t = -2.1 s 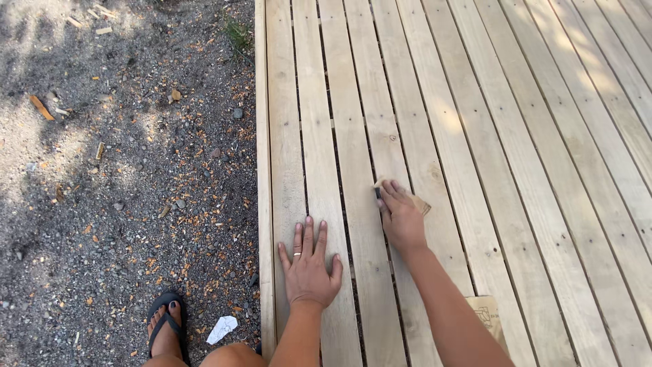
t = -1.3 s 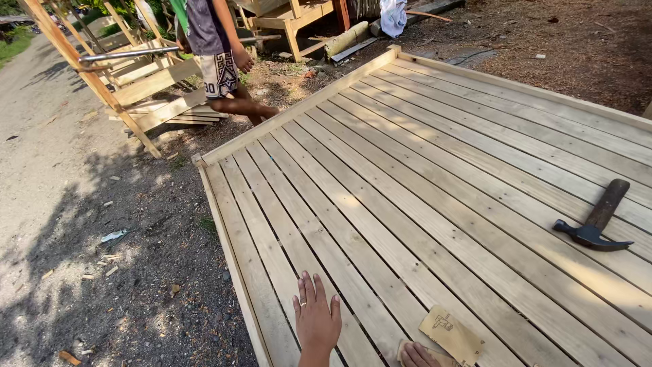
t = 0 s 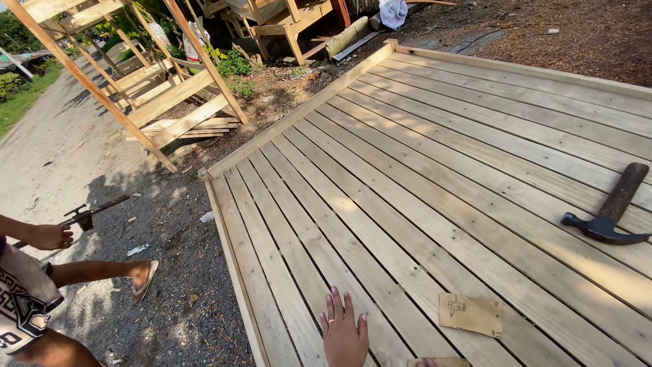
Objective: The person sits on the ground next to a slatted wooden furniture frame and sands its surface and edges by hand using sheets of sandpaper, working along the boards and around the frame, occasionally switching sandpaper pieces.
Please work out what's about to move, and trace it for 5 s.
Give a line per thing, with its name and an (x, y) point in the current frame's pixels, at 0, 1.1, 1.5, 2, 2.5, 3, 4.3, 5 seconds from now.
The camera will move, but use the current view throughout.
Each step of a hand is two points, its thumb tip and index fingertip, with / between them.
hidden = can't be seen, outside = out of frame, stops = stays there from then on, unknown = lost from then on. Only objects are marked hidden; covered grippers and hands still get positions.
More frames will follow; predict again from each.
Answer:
worn sandpaper sheet, tan back and black grit: (438, 363) outside (389, 295) (434, 350) (420, 324) outside (322, 260) (317, 248)
left hand: (361, 315)/(342, 295) (336, 347)/(309, 331) (344, 361)/(316, 345) (340, 354)/(314, 337) stops
right hand: (395, 357)/(387, 332) outside (379, 315)/(370, 300) outside/(409, 348) (414, 346)/(404, 325) outside (311, 274)/(305, 265) (310, 261)/(305, 253)

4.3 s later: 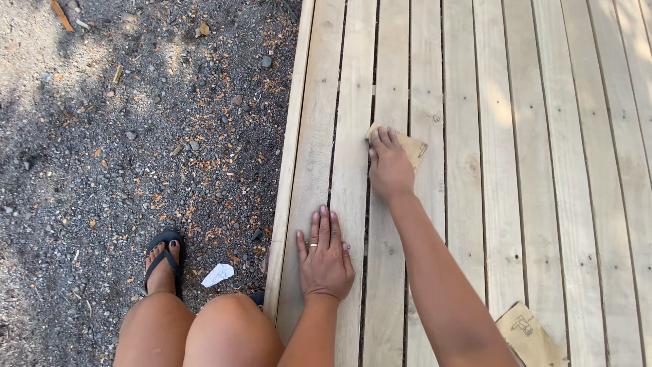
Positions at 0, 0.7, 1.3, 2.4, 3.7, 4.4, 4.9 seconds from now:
worn sandpaper sheet, tan back and black grit: (399, 146) (398, 123) (393, 238) (416, 123) (428, 208) (416, 184) (417, 196)
left hand: (342, 245)/(330, 212) (346, 246)/(333, 213) (346, 245)/(333, 213) (345, 245)/(333, 212) (359, 244)/(337, 209) stops
right hand: (374, 149)/(374, 132) (379, 130)/(378, 113) (376, 252)/(371, 229) (396, 130)/(395, 115) (422, 193)/(428, 190) (418, 192)/(415, 183) (418, 199)/(414, 191)

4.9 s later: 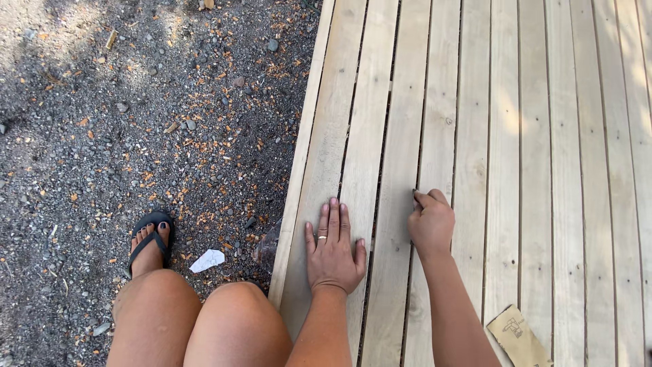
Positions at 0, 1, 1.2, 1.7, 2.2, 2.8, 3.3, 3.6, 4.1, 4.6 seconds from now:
worn sandpaper sheet, tan back and black grit: (417, 199) (415, 94) (399, 131) (364, 220) (367, 136) (374, 115) (373, 280) (385, 133) (374, 232) (355, 143)
left hand: (360, 241)/(340, 206) (357, 245)/(336, 208) (357, 242)/(337, 205) (300, 164)/(291, 172) (300, 164)/(296, 177) (301, 168)/(295, 177) (301, 163)/(294, 177) (301, 163)/(293, 175) (300, 165)/(292, 179) (296, 168)/(286, 181)
right hand: (418, 201)/(414, 193) (392, 107)/(398, 89) (382, 143)/(384, 124) (355, 241)/(353, 218) (356, 153)/(355, 131) (363, 129)/(364, 108) (363, 297)/(362, 271) (371, 146)/(374, 127) (365, 252)/(363, 227) (344, 159)/(342, 139)

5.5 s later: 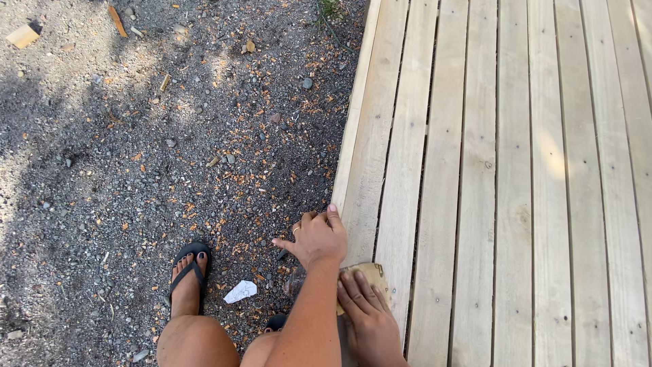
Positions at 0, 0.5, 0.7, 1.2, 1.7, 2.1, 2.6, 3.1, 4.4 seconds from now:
worn sandpaper sheet, tan back and black grit: (364, 285) (385, 111) (375, 220) (396, 116) (384, 266) (398, 234) (382, 223) (380, 239) (380, 205)
right hand: (351, 308)/(338, 279) (366, 122)/(365, 104) (368, 246)/(361, 218) (384, 129)/(383, 111) (385, 275)/(382, 260) (410, 217)/(415, 233) (391, 210)/(400, 217) (386, 215)/(395, 227) (385, 219)/(383, 205)

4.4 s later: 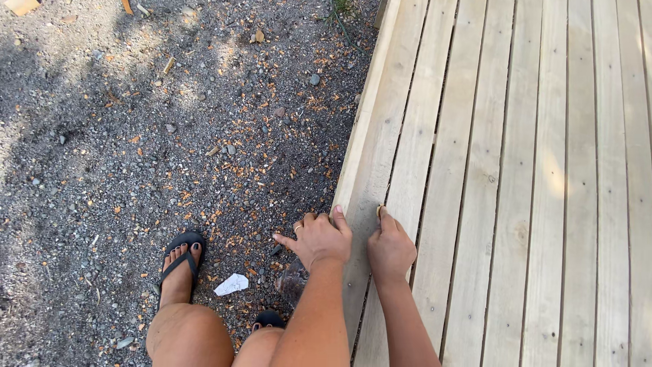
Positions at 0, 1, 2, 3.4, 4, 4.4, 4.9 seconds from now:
worn sandpaper sheet, tan back and black grit: (381, 212) (376, 227) outside stops
sandpaper sheet with printed number, tan back and black grit: hidden hidden outside outside (422, 304) (395, 234) (355, 248)
left hand: (335, 208)/(325, 222) (336, 209)/(325, 222) (419, 363)/(434, 329) (420, 350)/(427, 363) (375, 278)/(374, 280) (346, 239)/(329, 222) (340, 221)/(321, 224)
right hand: (383, 225)/(382, 212) (380, 237)/(379, 222) outside (462, 344)/(465, 321) (407, 299)/(406, 303) (384, 234)/(389, 246) (360, 253)/(372, 233)

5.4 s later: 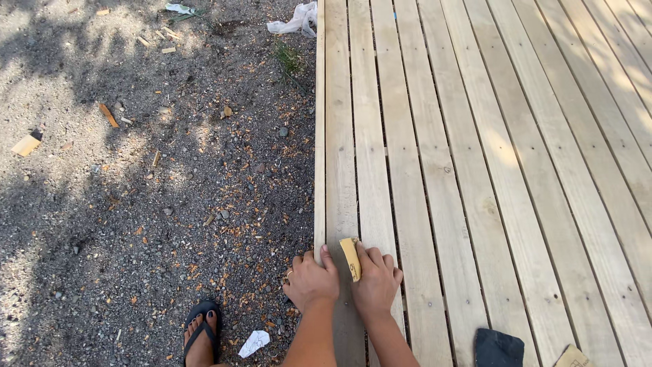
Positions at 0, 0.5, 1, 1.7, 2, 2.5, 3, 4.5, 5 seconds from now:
sandpaper sheet with printed number, tan back and black grit: (350, 258) (348, 253) (348, 241) (347, 217) (348, 221) (344, 187) (350, 221) (351, 205) (349, 219)
right hand: (361, 267)/(360, 244) (358, 265)/(359, 244) (357, 243)/(358, 220) (360, 228)/(357, 206) (358, 222)/(357, 201) (360, 212)/(357, 189) (360, 224)/(358, 202) (362, 224)/(358, 201) (363, 234)/(360, 213)

